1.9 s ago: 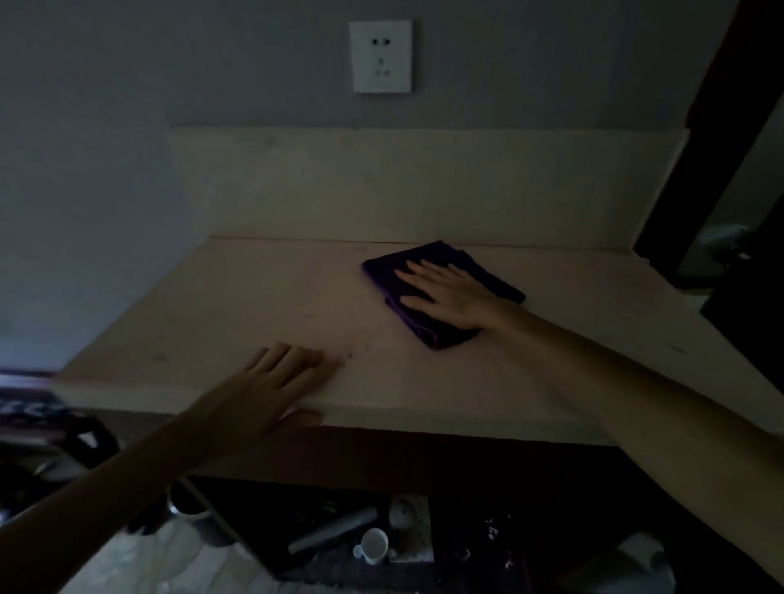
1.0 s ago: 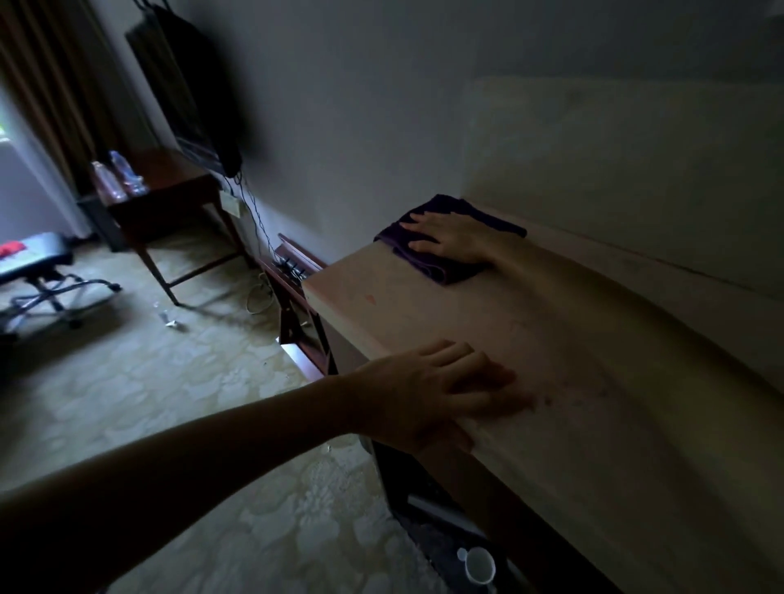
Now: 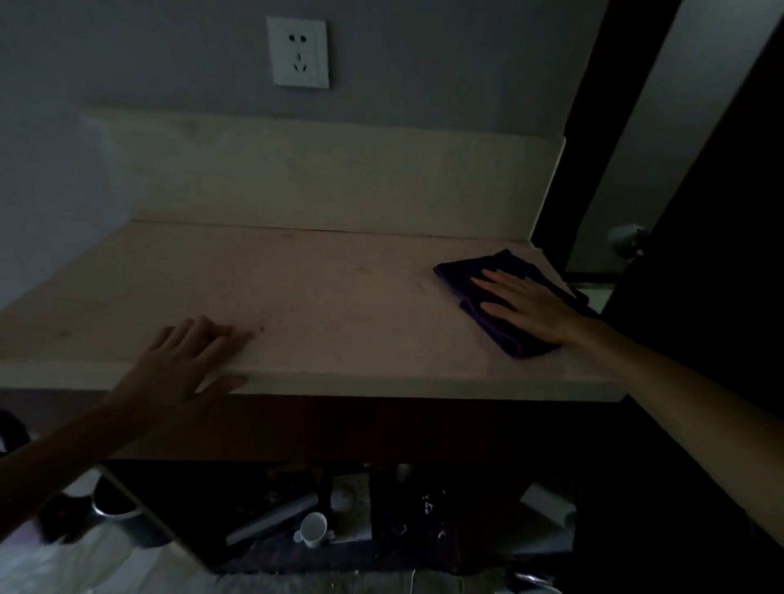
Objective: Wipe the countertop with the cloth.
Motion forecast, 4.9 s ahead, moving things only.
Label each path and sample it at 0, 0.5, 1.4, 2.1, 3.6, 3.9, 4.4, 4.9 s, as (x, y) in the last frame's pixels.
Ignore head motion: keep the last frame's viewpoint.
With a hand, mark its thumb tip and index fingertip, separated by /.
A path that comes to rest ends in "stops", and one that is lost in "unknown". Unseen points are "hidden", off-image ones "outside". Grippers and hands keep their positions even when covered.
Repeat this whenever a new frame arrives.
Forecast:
purple cloth: (508, 303) (514, 333) outside (419, 314) (132, 237) (190, 244) (482, 298) (531, 333)
left hand: (240, 374)/(238, 335) (240, 374)/(239, 341) outside (265, 360)/(277, 323) (141, 367)/(148, 316) (149, 370)/(148, 321) (356, 378)/(361, 337) (359, 378)/(363, 349)
right hand: (485, 307)/(474, 281) (487, 330)/(489, 298) outside (395, 317)/(402, 288) (106, 253)/(111, 230) (169, 261)/(175, 238) (447, 298)/(455, 274) (495, 323)/(504, 298)

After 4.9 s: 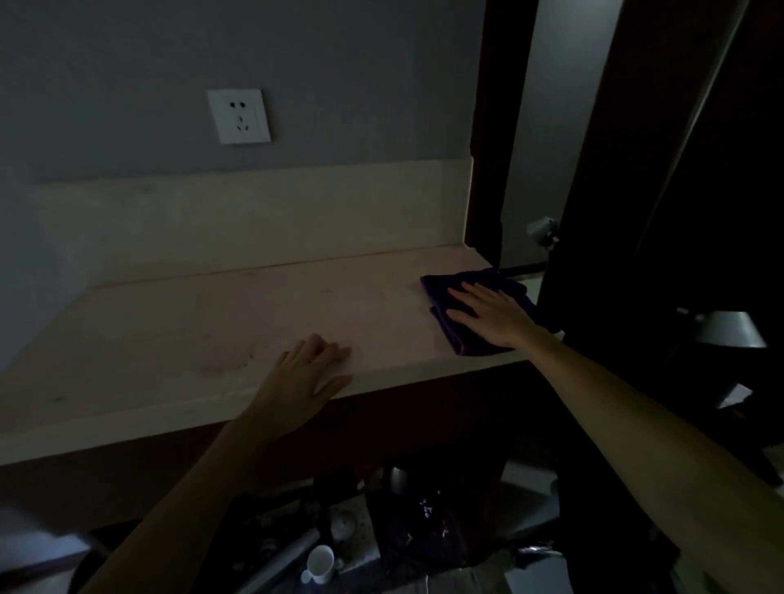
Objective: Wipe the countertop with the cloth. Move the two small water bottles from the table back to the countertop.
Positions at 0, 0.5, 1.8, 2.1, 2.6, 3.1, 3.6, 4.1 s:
left hand: (348, 375)/(345, 353) (265, 472)/(270, 457) unknown
right hand: (449, 311)/(452, 291) (356, 466)/(346, 449) outside outside outside unknown

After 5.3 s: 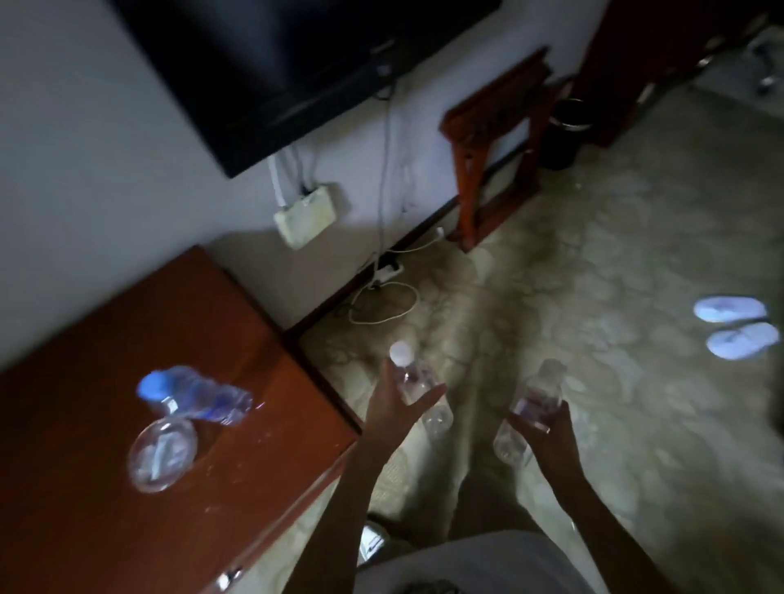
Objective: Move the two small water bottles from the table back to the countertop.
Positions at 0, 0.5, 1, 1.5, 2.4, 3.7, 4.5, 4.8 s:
small white-capped water bottle: (420, 387) (673, 273) (740, 156) outside outside outside outside outside
small white-capped water bottle: (529, 413) outside outside outside outside outside outside outside
left hand: (447, 388)/(416, 366) (699, 275)/(660, 257) (769, 152)/(738, 139) outside outside outside outside outside
right hand: (506, 415)/(531, 403) (772, 302)/(779, 307) outside outside outside outside outside outside

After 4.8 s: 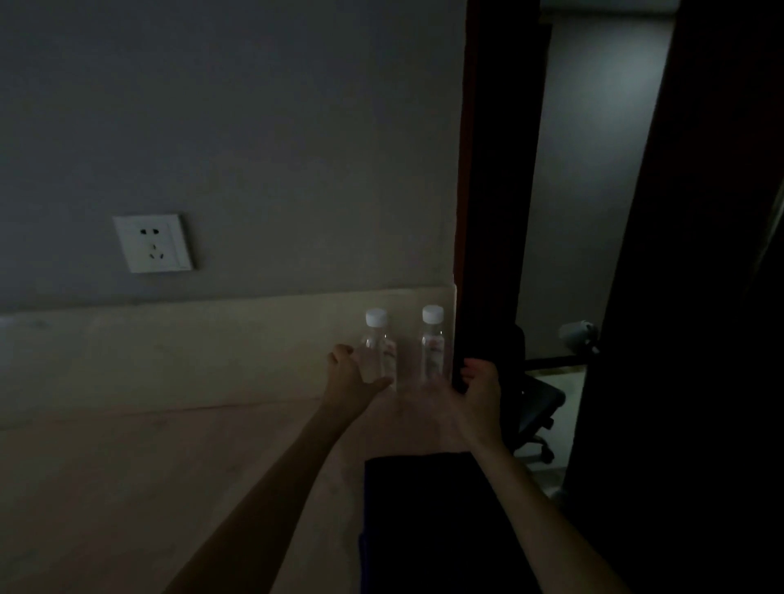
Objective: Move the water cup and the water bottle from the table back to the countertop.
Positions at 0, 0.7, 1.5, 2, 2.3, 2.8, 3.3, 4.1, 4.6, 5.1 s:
left hand: (389, 380)/(355, 355) outside unknown
right hand: (429, 367)/(456, 368) outside outside outside unknown

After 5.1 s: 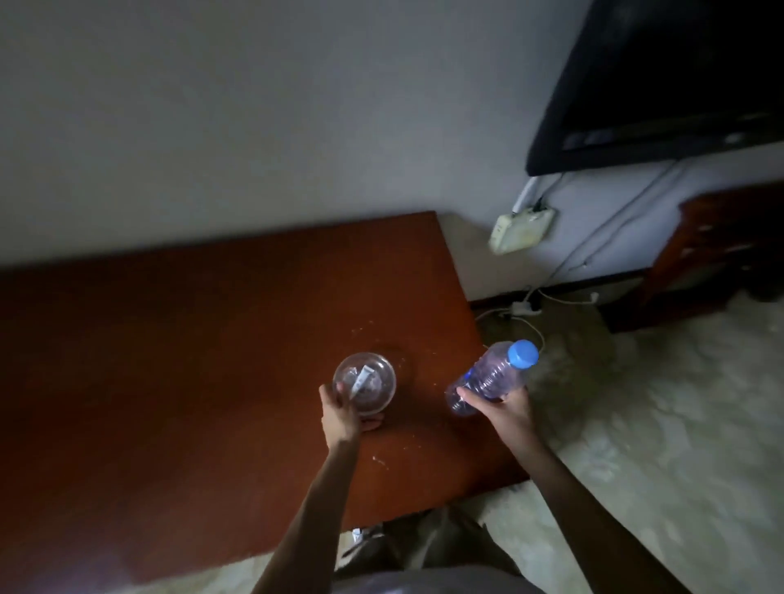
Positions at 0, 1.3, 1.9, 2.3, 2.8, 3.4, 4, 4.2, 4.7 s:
tall blue-capped water bottle: (490, 377) outside outside outside outside outside outside outside outside
clear glass cup: (364, 383) outside outside outside outside outside outside outside outside
left hand: (346, 384)/(346, 387) outside outside outside outside outside outside outside outside
right hand: (460, 396)/(478, 377) outside outside outside outside outside outside outside outside

